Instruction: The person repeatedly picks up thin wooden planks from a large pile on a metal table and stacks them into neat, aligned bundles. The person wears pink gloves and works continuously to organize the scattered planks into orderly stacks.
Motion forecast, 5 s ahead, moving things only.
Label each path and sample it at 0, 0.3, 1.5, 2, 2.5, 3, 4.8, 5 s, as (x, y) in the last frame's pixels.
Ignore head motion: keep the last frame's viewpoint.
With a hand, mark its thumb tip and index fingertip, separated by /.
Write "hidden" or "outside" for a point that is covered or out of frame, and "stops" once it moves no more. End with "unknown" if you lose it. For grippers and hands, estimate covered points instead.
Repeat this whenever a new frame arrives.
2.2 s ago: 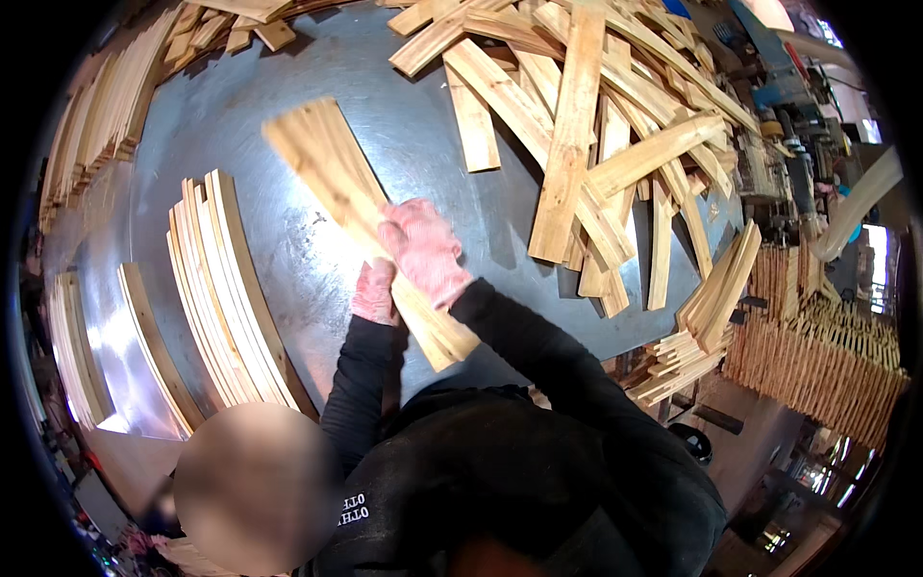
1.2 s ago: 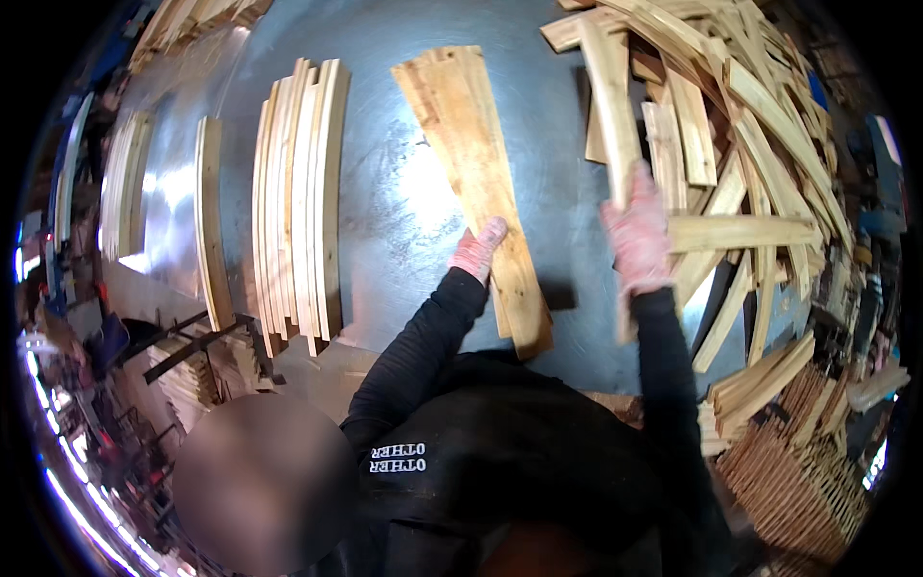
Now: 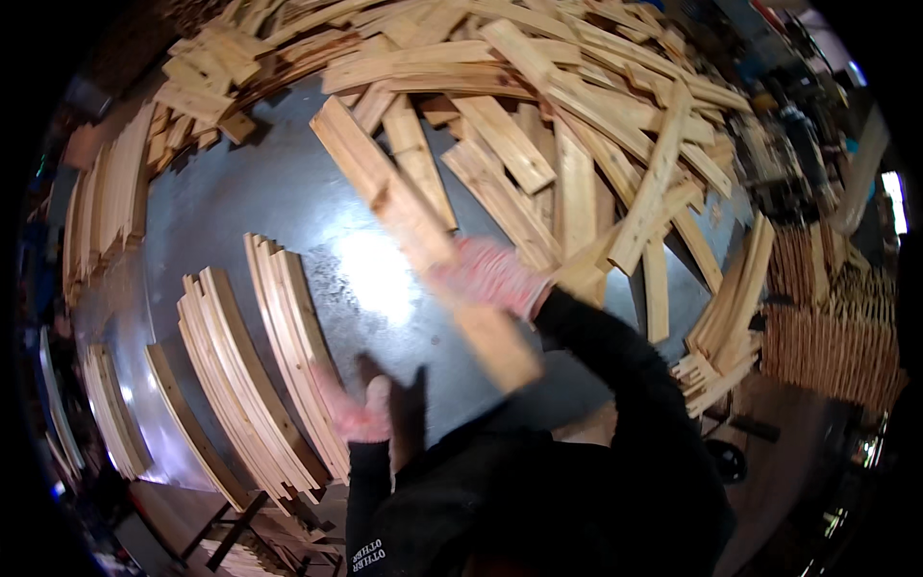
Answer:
tan wooden plank: (421, 238) (441, 287) (325, 377) (325, 377) (325, 377) hidden hidden hidden
knotty wooden plank: (653, 173) (673, 178) (353, 248) (352, 343) (332, 340) (318, 364) hidden hidden
yellowish wooden plank: (613, 248) (613, 248) (613, 248) (612, 256) (541, 197) (365, 257) hidden hidden
thin pale wooden plank: hidden hidden hidden hidden hidden hidden (722, 406) (716, 385)
reddish-streaked wooden plank: hidden hidden hidden hidden hidden hidden (410, 324) (385, 347)
left hand: (377, 381)/(329, 358) (445, 327)/(435, 308) (434, 392)/(437, 368) (321, 241)/(279, 216) (346, 371)/(318, 329) (437, 376)/(431, 352) (434, 295)/(406, 277) (414, 297)/(394, 288)
right hand: (437, 271)/(453, 260) (634, 209)/(674, 199) (413, 339)/(401, 296) (580, 251)/(636, 254) (524, 260)/(561, 194) (382, 321)/(417, 241) (703, 414)/(707, 416) (701, 404)/(702, 403)

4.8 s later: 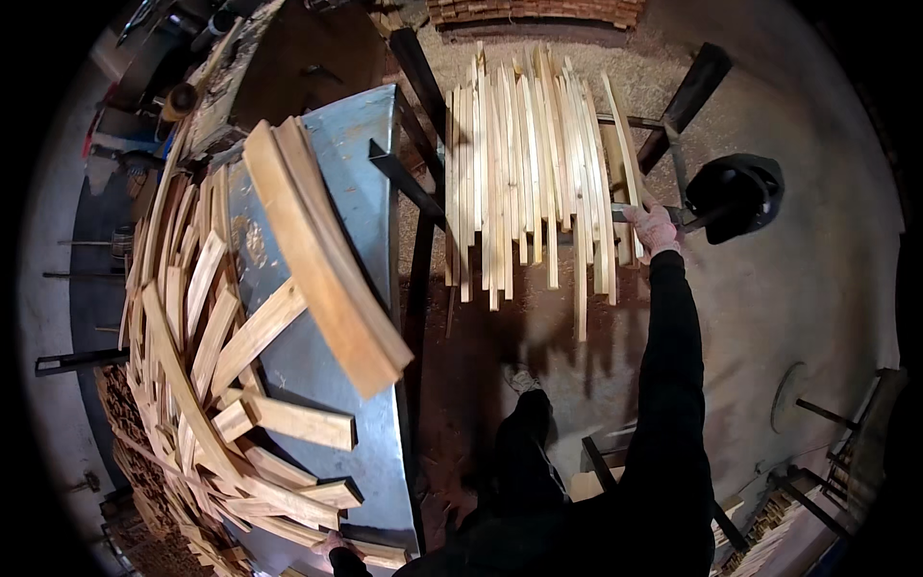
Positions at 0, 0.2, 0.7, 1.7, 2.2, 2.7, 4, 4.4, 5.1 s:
thin pale wooden plank: (627, 162) (593, 157) hidden hidden hidden hidden hidden hidden hidden
reddish-streaked wooden plank: (353, 550) (364, 568) (358, 558) (343, 563) (344, 555) (336, 573) hidden hidden hidden
brown-grained wooden plank: hidden hidden hidden (308, 538) (299, 536) (343, 560) hidden hidden hidden
left hand: (336, 530)/(322, 538) (339, 536)/(332, 543) (352, 558)/(356, 547) (332, 569)/(340, 555) (335, 554)/(341, 548) (346, 569)/(348, 576) outside outside outside
right hand: (625, 209)/(637, 192) (614, 199)/(617, 187) (369, 307)/(350, 266) (337, 532)/(290, 524) (337, 569)/(312, 554) (350, 576)/(347, 564) outside/(317, 553) (323, 572)/(320, 555) outside/(309, 560)

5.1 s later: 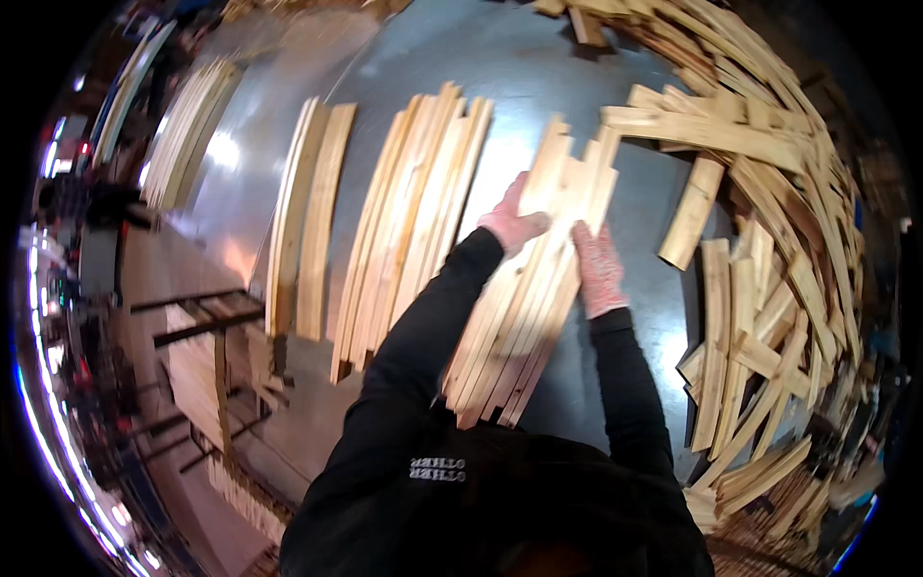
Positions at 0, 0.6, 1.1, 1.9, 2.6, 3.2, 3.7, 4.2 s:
bundle of pale wooden planks: (534, 274) (573, 192) (537, 254) (525, 269) (486, 257) (433, 247) (451, 242) (445, 235)
stack of pale planks on edge: (408, 224) (408, 224) (414, 242) (324, 235) stops
dark-edged wooden plank: (322, 219) (322, 219) (322, 219) (327, 244) hidden hidden hidden hidden
small bundle of wooden planks: (291, 213) (291, 213) (291, 213) (307, 241) (310, 261) (251, 287) (277, 353) (316, 320)
left hand: (558, 223)/(524, 173) (566, 154)/(534, 114) (376, 270)/(381, 242) (335, 268)/(281, 237) (314, 263)/(294, 235) (250, 278)/(228, 254) (302, 409)/(321, 385) (335, 361)/(347, 334)
right hand: (585, 225)/(604, 214) (632, 194)/(604, 158) (542, 298)/(571, 262) (509, 301)/(532, 271) (480, 275)/(507, 238) (462, 208)/(486, 181) (444, 81)/(463, 47) (434, 76)/(462, 61)

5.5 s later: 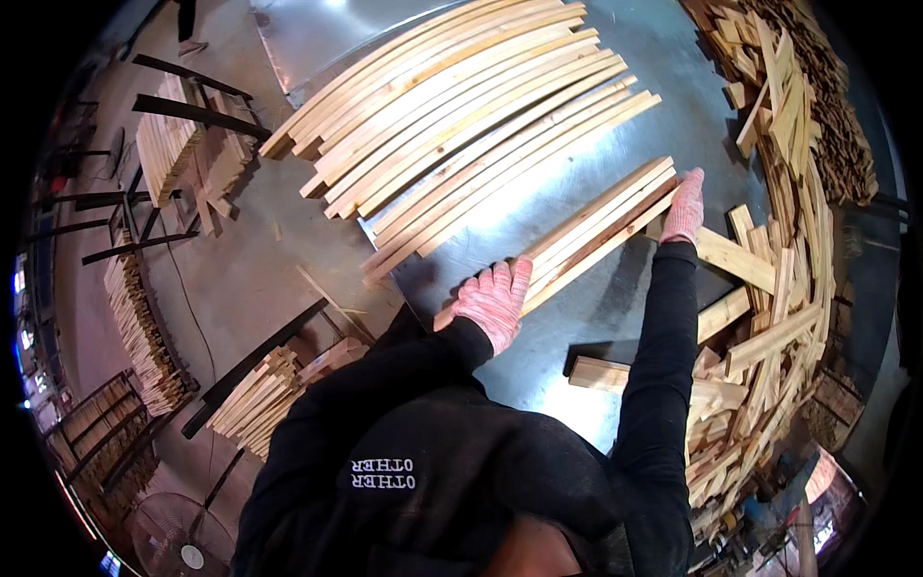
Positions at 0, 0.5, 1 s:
small bundle of wooden planks: (570, 242) (354, 8) (288, 48)
left hand: (518, 321)/(517, 257) (304, 77)/(290, 15) (247, 83)/(221, 82)
right hand: (697, 172)/(685, 176) (663, 141)/(679, 138) (630, 73)/(657, 72)

